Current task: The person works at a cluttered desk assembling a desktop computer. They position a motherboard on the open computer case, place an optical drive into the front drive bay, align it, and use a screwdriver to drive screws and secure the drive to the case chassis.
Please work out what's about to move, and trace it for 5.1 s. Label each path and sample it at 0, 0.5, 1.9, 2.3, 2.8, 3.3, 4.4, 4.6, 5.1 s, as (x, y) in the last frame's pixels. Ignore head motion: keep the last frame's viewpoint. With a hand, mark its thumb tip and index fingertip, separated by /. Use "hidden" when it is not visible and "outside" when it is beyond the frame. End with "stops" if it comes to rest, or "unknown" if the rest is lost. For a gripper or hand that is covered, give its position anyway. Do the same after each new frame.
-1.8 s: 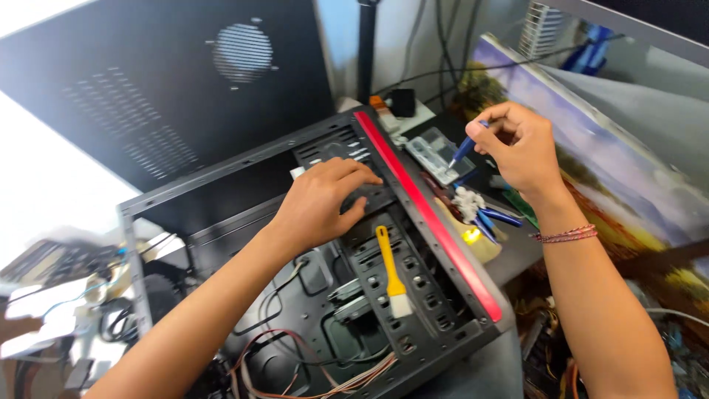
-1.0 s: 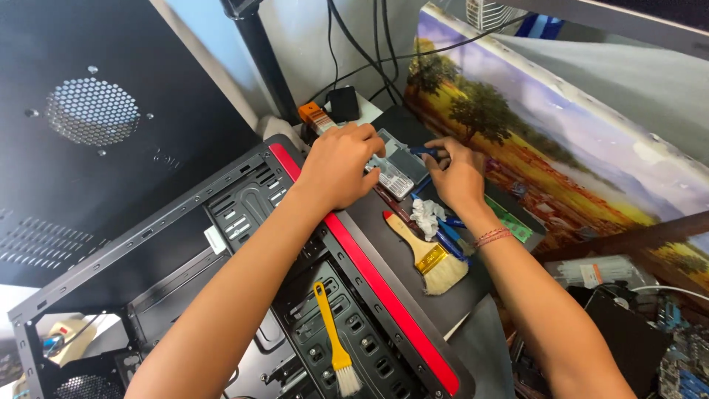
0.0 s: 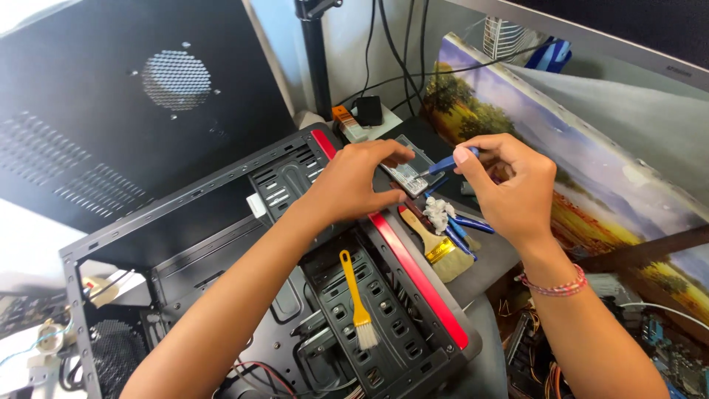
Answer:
blue-handled screwdriver: (445, 163) (398, 188) (286, 178) (298, 166) (301, 174) (300, 173) (303, 173) (305, 174) (317, 168)
small metal screw: (417, 177) (370, 207) hidden hidden hidden hidden hidden hidden hidden
left hand: (401, 197)/(409, 157) (370, 220)/(374, 197) (265, 191)/(235, 154) (257, 216)/(250, 206) (290, 259)/(281, 249) (292, 244)/(284, 236) (292, 253)/(281, 244) (267, 267)/(257, 262) (297, 209)/(283, 165)
right hand: (460, 151)/(463, 147) (410, 174)/(414, 166) (261, 192)/(270, 190) (274, 175)/(279, 168) (282, 179)/(288, 174) (282, 181)/(287, 177) (285, 182)/(292, 178) (288, 184)/(291, 176) (310, 176)/(310, 169)

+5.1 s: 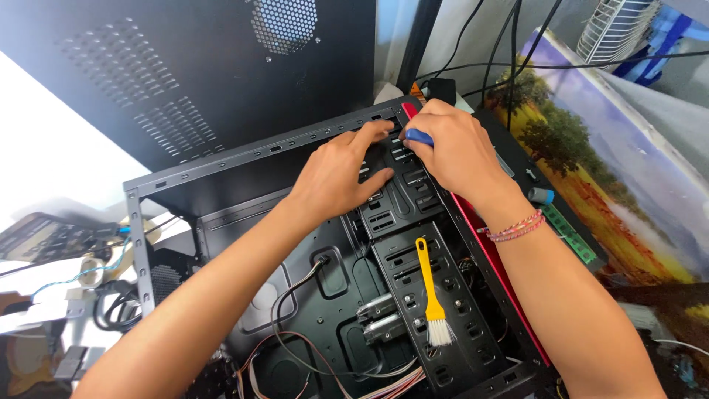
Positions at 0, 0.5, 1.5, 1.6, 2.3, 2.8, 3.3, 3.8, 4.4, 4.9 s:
blue-handled screwdriver: (418, 136) (410, 142) (404, 144) (404, 144) (405, 143) (408, 143) (419, 141) (415, 145) (411, 152) (410, 155)
left hand: (389, 175)/(387, 125) (375, 175)/(381, 113) (350, 177)/(349, 115) (349, 179)/(351, 115) (341, 178)/(338, 143) (340, 155)/(342, 139) (376, 181)/(378, 145) (380, 185)/(382, 149) stops
right hand: (407, 144)/(410, 136) (410, 148)/(405, 141) (416, 147)/(405, 141) (415, 147)/(405, 141) (416, 148)/(404, 140) (414, 150)/(405, 143) (418, 145)/(410, 136) (416, 150)/(409, 143) (413, 153)/(405, 151) (405, 150)/(406, 152)

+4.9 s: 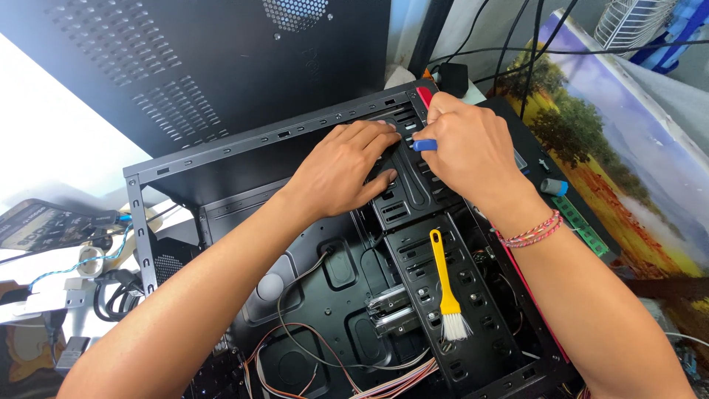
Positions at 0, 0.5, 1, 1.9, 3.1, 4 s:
blue-handled screwdriver: (424, 145) (429, 137) (429, 138) (452, 99) (435, 101) (431, 106)
right hand: (420, 140)/(420, 142) (429, 144)/(423, 135) (430, 143)/(421, 135) (455, 76)/(445, 88) (422, 100)/(432, 108) (441, 83)/(427, 73)

